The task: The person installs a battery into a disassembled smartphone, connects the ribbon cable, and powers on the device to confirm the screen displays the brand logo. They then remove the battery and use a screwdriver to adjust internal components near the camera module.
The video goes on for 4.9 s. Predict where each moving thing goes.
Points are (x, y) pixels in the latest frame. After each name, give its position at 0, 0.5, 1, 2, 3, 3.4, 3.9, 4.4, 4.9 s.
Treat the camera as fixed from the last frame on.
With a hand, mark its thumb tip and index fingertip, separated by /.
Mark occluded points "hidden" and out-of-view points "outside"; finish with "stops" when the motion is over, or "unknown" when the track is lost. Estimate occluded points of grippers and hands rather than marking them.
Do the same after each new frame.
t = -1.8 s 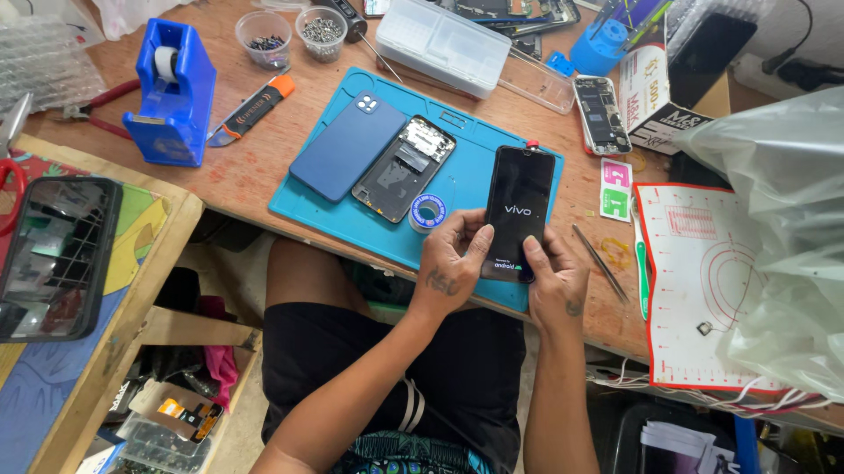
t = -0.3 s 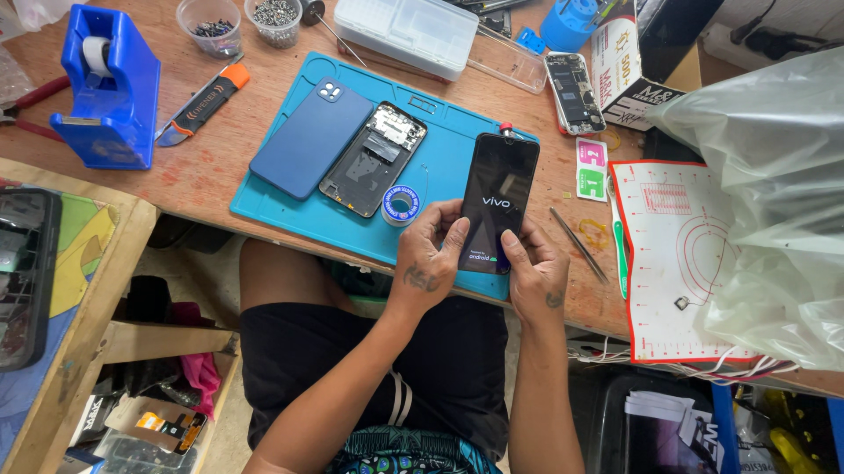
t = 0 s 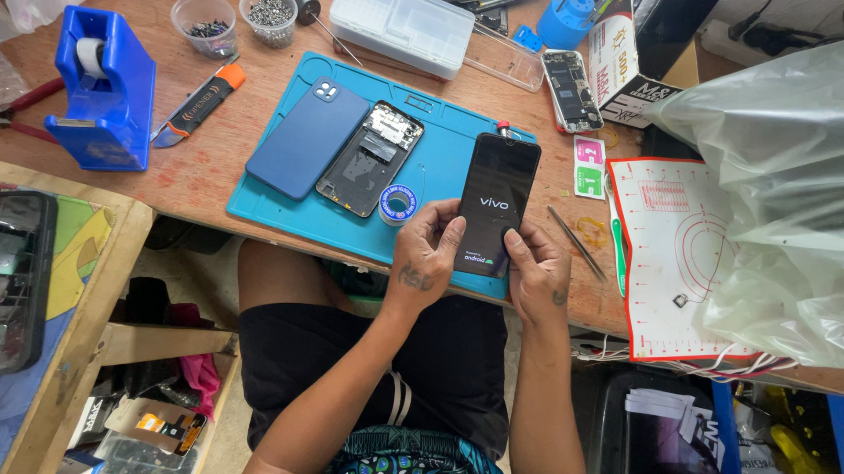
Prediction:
black Vivo smartphone: (494, 205) (527, 195) (525, 195) (523, 195) (516, 206) (512, 209) (501, 211) (512, 201) (509, 204)
left hand: (465, 219)/(466, 204) (479, 227)/(484, 219) (484, 237)/(488, 233) (486, 237)/(486, 239) (489, 210)/(482, 210) (502, 159)/(493, 163) (490, 127)/(493, 130) (487, 201)/(489, 186) (484, 210)/(484, 196)
right hand: (512, 234)/(504, 217) (537, 230)/(531, 209) (541, 225)/(530, 209) (540, 225)/(525, 214) (534, 238)/(521, 219) (530, 241)/(519, 220) (523, 244)/(514, 221) (529, 234)/(521, 217) (527, 234)/(519, 218)

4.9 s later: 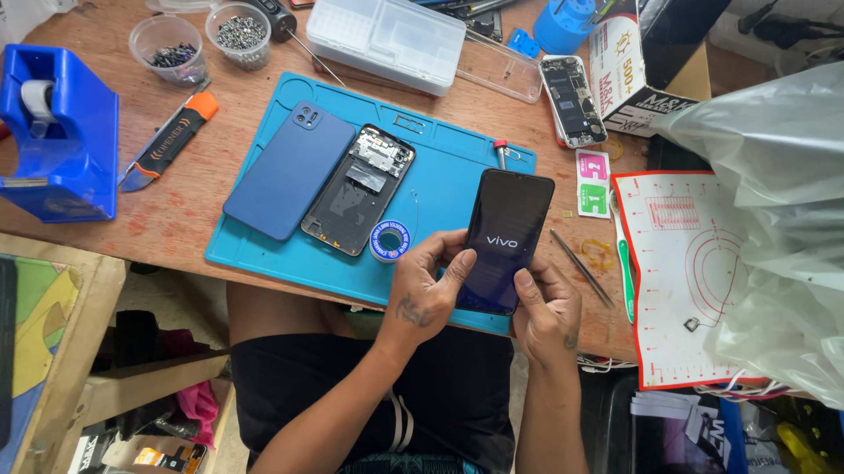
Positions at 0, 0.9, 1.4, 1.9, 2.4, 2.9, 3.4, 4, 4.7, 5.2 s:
black Vivo smartphone: (502, 242) (533, 232) (529, 232) (524, 234) (527, 237) (525, 236) (504, 241) (476, 225) (480, 225) (491, 224)
small blue solder wire spool: (389, 241) (389, 241) (389, 241) (422, 230) (491, 113) (473, 104) stops
left hand: (474, 253)/(475, 234) (464, 262)/(468, 243) (402, 255)/(387, 214) (425, 245)/(432, 211) (471, 120)/(487, 96) (474, 141)/(468, 147) (475, 257)/(471, 254) (451, 238)/(448, 242) (453, 239)/(450, 240) (454, 237)/(460, 233)
right hand: (522, 273)/(513, 254) (547, 266)/(541, 243) (543, 269)/(536, 244) (542, 268)/(533, 242) (544, 271)/(534, 245) (542, 270)/(532, 246) (522, 273)/(513, 252) (499, 253)/(490, 229) (509, 256)/(507, 247) (515, 258)/(510, 246)

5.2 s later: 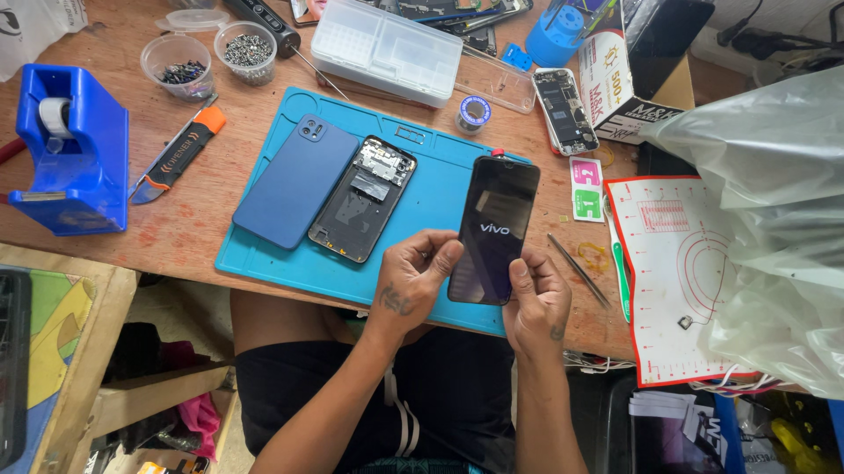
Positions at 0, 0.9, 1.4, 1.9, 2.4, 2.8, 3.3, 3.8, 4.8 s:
black Vivo smartphone: (494, 230) (508, 221) (503, 222) (498, 224) (494, 226) (489, 232) (486, 240) (475, 245) (479, 246)
left hand: (460, 244)/(465, 240) (469, 267)/(471, 237) (471, 261)/(471, 244) (466, 262)/(466, 247) (462, 264)/(454, 225) (454, 261)/(450, 225) (454, 271)/(451, 239) (457, 268)/(453, 240) (458, 265)/(449, 229)
right hand: (519, 263)/(513, 251) (521, 263)/(518, 244) (519, 263)/(516, 244) (517, 263)/(514, 245) (508, 271)/(516, 250) (503, 273)/(507, 253) (499, 279)/(502, 259) stops

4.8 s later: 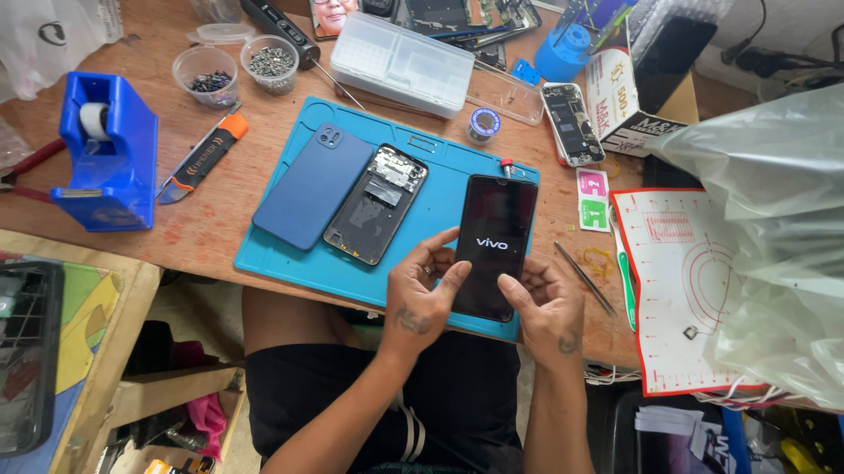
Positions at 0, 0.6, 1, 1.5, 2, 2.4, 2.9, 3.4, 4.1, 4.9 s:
black Vivo smartphone: (492, 246) (452, 246) (469, 250) (475, 252) (472, 255) stops
black and silver motherboard cover plate: (396, 174) (396, 174) (396, 174) (396, 174) (396, 174) (411, 172) (410, 168) (385, 140) (446, 172) (470, 223)
left hand: (471, 263)/(463, 229) (456, 252)/(477, 247) (469, 255)/(480, 250) (417, 247)/(415, 224) (410, 194)/(407, 173) (415, 187)/(400, 167) (404, 176)/(397, 155) (378, 143)/(380, 138) (401, 184)/(403, 181) (464, 289)/(458, 272)
right hand: (505, 278)/(510, 260) (494, 285)/(501, 252) (497, 269)/(493, 240) (496, 269)/(504, 240) (478, 278)/(504, 245) (471, 288)/(507, 249) (470, 299)/(507, 261) (470, 177)/(473, 144) (465, 155)/(466, 149) (470, 201)/(469, 192)

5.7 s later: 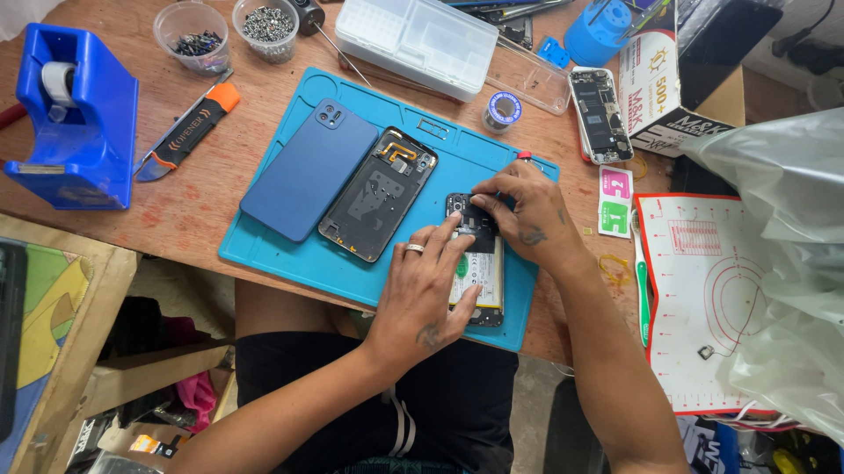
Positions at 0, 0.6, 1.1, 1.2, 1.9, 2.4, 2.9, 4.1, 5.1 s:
red-capped precision screwdriver: (524, 155) (524, 155) (524, 155) (530, 188) (542, 165) (439, 160) (453, 160) (553, 210) (551, 215)
left hand: (475, 291)/(468, 238) (480, 289)/(465, 233) (492, 279)/(484, 224) (488, 276)/(487, 221) (474, 276)/(476, 220) (458, 285)/(470, 249) (449, 268)/(452, 252) (474, 235)/(469, 226) (472, 236)/(465, 231)
right hand: (476, 200)/(478, 191) (485, 206)/(484, 194) (527, 194)/(545, 184) (518, 202)/(539, 187) (522, 167)/(549, 160) (424, 173)/(451, 105) (436, 169)/(464, 115) (539, 213)/(591, 163) (528, 218)/(587, 171)

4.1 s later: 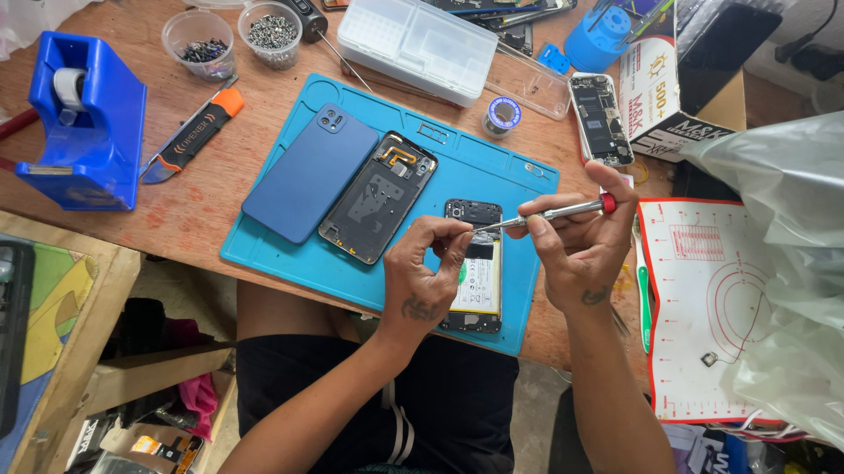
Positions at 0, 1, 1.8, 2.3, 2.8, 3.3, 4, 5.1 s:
red-capped precision screwdriver: (551, 215) (553, 227) (551, 205) (537, 200) (526, 205) (512, 204) (519, 207) (405, 218)
left hand: (473, 240)/(468, 231) (470, 241)/(464, 235) (480, 269)/(494, 237) (479, 268)/(493, 240) (481, 271)/(494, 239) (480, 270)/(492, 238) (479, 273)/(492, 238) (411, 281)/(418, 287)
right hand: (538, 218)/(590, 169) (526, 223)/(586, 176) (525, 202)/(564, 149) (518, 201)/(552, 145) (516, 175)/(517, 156) (515, 180)/(526, 156) (506, 175)/(527, 174) (442, 200)/(467, 188)

